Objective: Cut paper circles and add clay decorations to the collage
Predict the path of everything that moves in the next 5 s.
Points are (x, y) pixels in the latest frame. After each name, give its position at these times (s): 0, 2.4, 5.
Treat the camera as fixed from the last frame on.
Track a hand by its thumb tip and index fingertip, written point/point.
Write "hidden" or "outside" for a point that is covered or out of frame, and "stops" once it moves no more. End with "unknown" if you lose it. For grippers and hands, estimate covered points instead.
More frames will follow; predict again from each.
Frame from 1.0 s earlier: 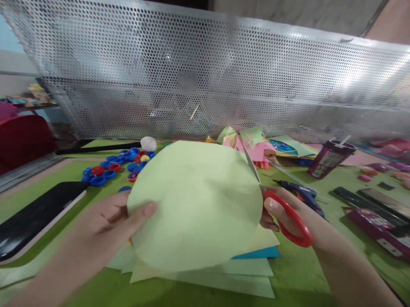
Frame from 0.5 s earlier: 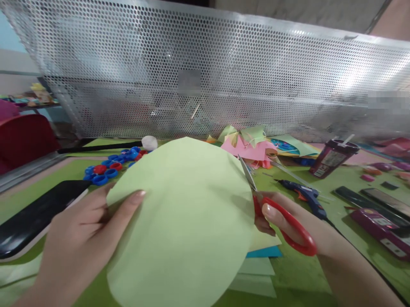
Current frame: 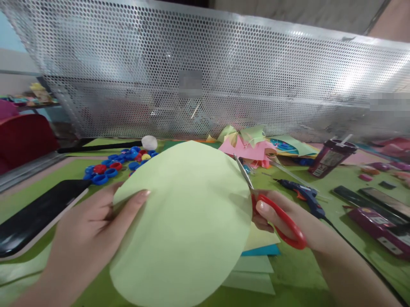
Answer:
light green paper circle: (182, 223) (184, 224) (182, 236)
left hand: (144, 196)/(135, 196) (151, 204)/(156, 194) (153, 206)/(145, 212)
right hand: (253, 202)/(267, 219) (258, 207)/(267, 220) (254, 213)/(264, 231)

